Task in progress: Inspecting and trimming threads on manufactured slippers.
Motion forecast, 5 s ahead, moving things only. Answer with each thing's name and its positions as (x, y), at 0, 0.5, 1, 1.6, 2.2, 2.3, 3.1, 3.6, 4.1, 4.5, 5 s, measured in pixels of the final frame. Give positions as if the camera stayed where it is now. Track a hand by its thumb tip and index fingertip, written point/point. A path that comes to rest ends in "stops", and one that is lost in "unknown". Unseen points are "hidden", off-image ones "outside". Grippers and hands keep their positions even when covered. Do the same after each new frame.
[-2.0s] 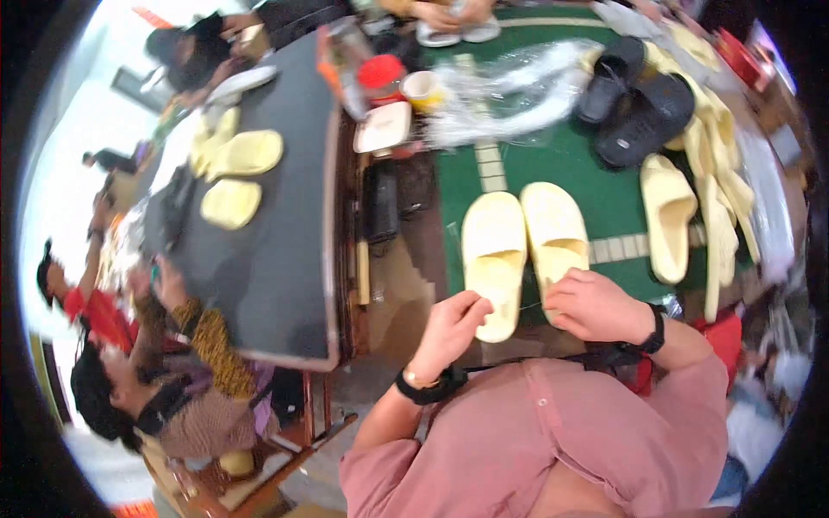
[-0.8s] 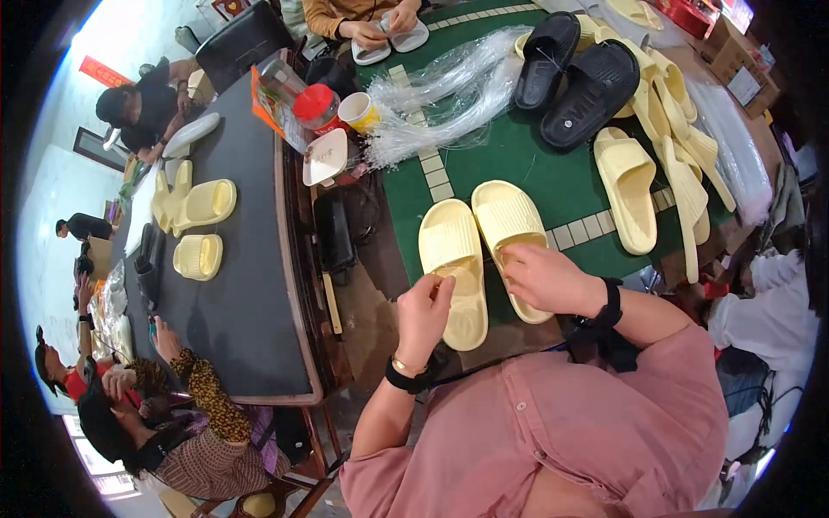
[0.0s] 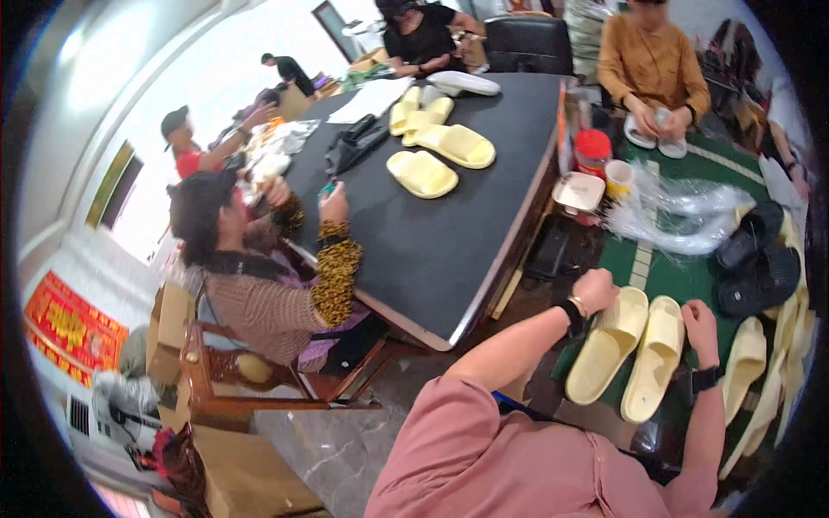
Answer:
left hand: (615, 290)/(605, 291) (606, 306)/(604, 310) (621, 316)/(619, 317) (615, 307)/(617, 307) (616, 318)/(617, 316) (617, 318)/(618, 317) (618, 321)/(619, 320) (625, 324)/(621, 322) (627, 326)/(624, 324) (628, 324)/(626, 321) (613, 293)/(611, 289)
right hand: (685, 308)/(689, 304) (674, 328)/(677, 325) (643, 317)/(643, 312) (640, 320)/(640, 322) (638, 321)/(638, 323) (638, 322)/(638, 323) (636, 323)/(638, 324) (639, 326)/(640, 327) (644, 323)/(645, 325) (642, 325)/(644, 328) (664, 313)/(663, 319)

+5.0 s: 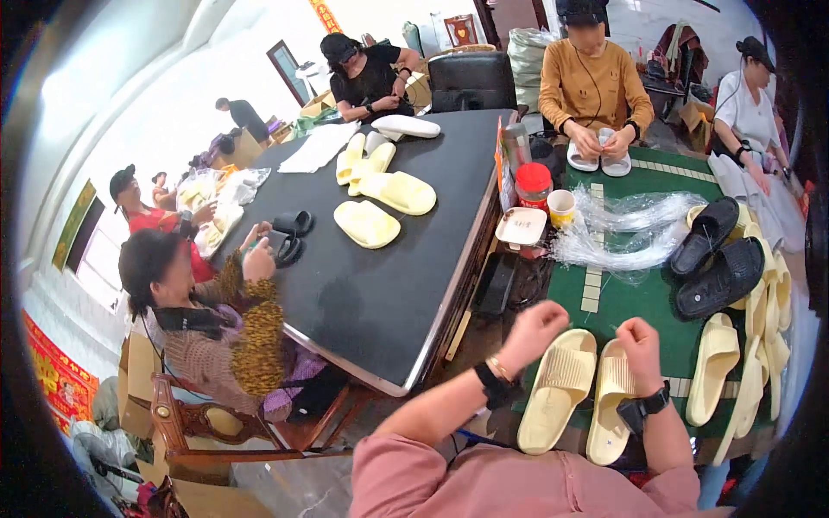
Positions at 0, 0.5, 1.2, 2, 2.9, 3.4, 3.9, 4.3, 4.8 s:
pale yellow slipper: (558, 390) (558, 390) (558, 390) (558, 390) (775, 324) (763, 322) (766, 342) stops
pale yellow slipper with size sticker: (613, 399) (613, 399) (613, 399) (613, 399) (804, 282) (789, 304) (749, 408) stops
pale yellow slipper: (396, 192) (396, 192) (396, 192) (404, 221) (448, 232) (511, 261) (581, 346) (572, 359) (579, 359)
pale yellow slipper with size sticker: (367, 224) (366, 220) (387, 257) (397, 264) (451, 257) (492, 318) (608, 379) (607, 372) (611, 368)
left hand: (564, 321)/(562, 317) (384, 238)/(370, 228) (409, 287)/(398, 283) (371, 233)/(372, 221) (416, 244)/(411, 233) (468, 291)/(472, 279) (561, 368)/(557, 353) (537, 386)/(535, 356) (558, 399)/(559, 392)
right hand: (620, 330)/(620, 336) (754, 338)/(754, 335) (595, 412)/(602, 414) (563, 392)/(580, 377) (790, 323)/(792, 310) (786, 325)/(791, 320) (633, 388)/(653, 364) (629, 374)/(639, 333) (590, 368)/(573, 369)

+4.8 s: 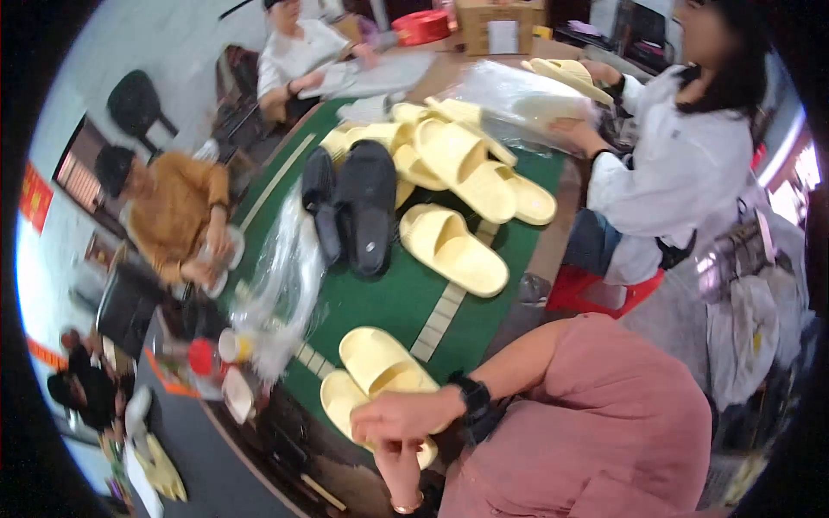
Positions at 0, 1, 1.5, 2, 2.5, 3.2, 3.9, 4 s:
left hand: (409, 433)/(403, 429) (368, 467)/(382, 471) (417, 467)/(422, 473) (409, 472)/(419, 481) (395, 461)/(401, 466) (347, 432)/(352, 437) (325, 398)/(323, 399) (324, 398)/(321, 398)
right hand: (363, 432)/(363, 440) (421, 419)/(423, 412) (465, 415)/(473, 400) (484, 441)/(487, 424) (449, 427)/(458, 415) (411, 384)/(400, 378) (370, 320)/(377, 316) (370, 320)/(377, 316)

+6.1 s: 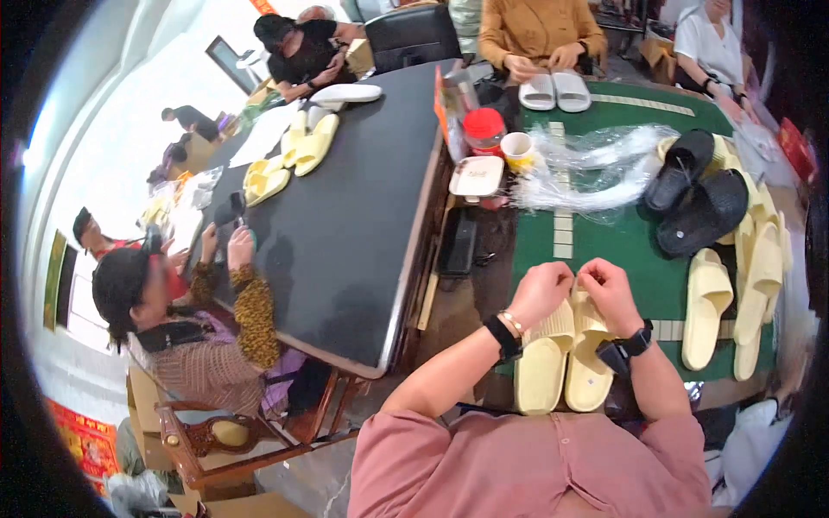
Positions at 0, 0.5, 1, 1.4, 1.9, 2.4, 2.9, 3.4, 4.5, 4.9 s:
left hand: (569, 281)/(568, 277) (562, 286)/(558, 288) (563, 280)/(565, 284) (557, 275)/(560, 278) (532, 255)/(535, 258) (559, 278)/(560, 282) (563, 281)/(565, 284) (559, 283)/(561, 288) (570, 281)/(570, 284) (570, 279)/(570, 283)

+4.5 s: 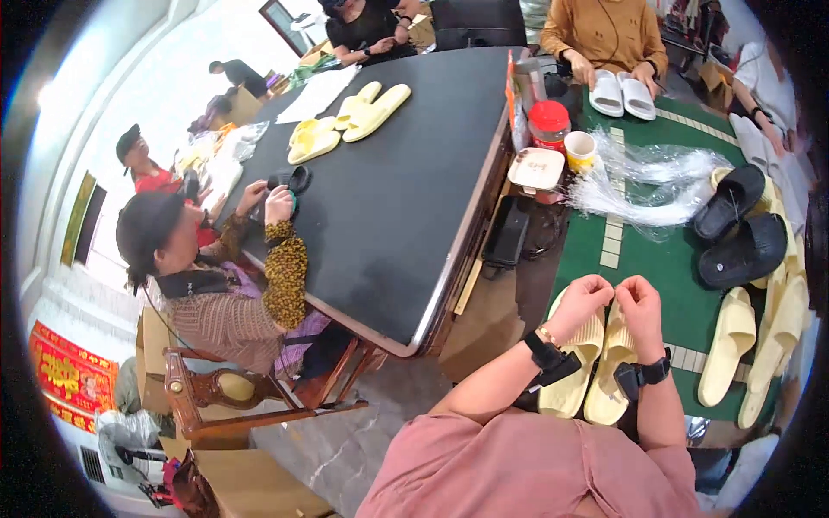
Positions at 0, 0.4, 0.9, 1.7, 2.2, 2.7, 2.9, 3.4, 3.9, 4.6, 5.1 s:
left hand: (611, 291)/(610, 295) (611, 290)/(610, 293) (612, 290)/(611, 295) (610, 290)/(610, 294) (613, 291)/(611, 295) (612, 290)/(611, 295) (612, 290)/(610, 295) (612, 291)/(610, 296) (612, 290)/(610, 295) (266, 261)/(267, 252) (349, 295)/(349, 281)

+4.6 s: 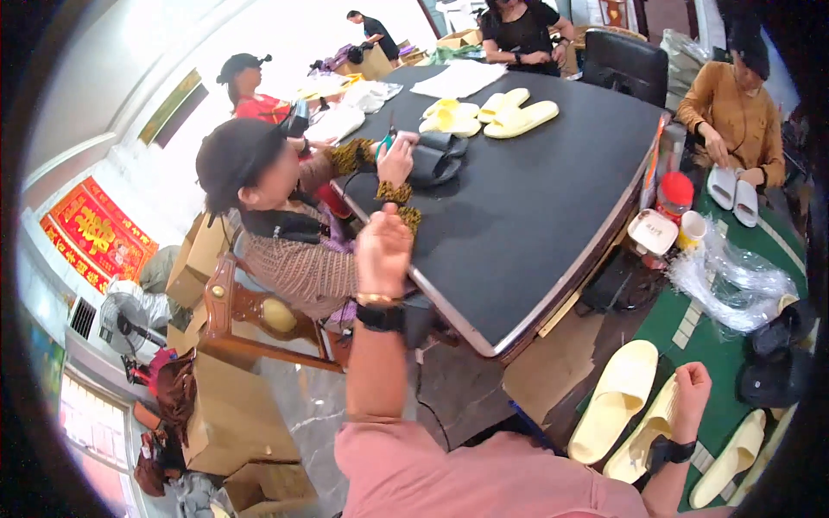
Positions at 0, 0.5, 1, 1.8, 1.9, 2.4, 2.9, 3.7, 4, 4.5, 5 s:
pale yellow slipper with size sticker: (648, 433) (648, 433) (648, 433) (648, 433) (648, 433) (648, 433) (661, 412) hidden hidden hidden hidden
black slipper with size sticker: (427, 168) (427, 168) (427, 168) (491, 174) (492, 174) (501, 189) (566, 277) (668, 389) (665, 401) (662, 411) (666, 418)
black slipper: (440, 145) (440, 145) (440, 145) (440, 145) (440, 145) (489, 149) (528, 212) (655, 365) (629, 358) (640, 370) (622, 389)
left hand: (386, 213)/(390, 206) (459, 278)/(462, 265) (610, 284)/(616, 271) (496, 169)/(491, 169) (497, 172)/(491, 171) (509, 191)/(496, 194) (554, 282)/(562, 271) (639, 406)/(658, 381) (643, 397)/(654, 375) (608, 369)/(619, 337) (610, 372)/(599, 363)

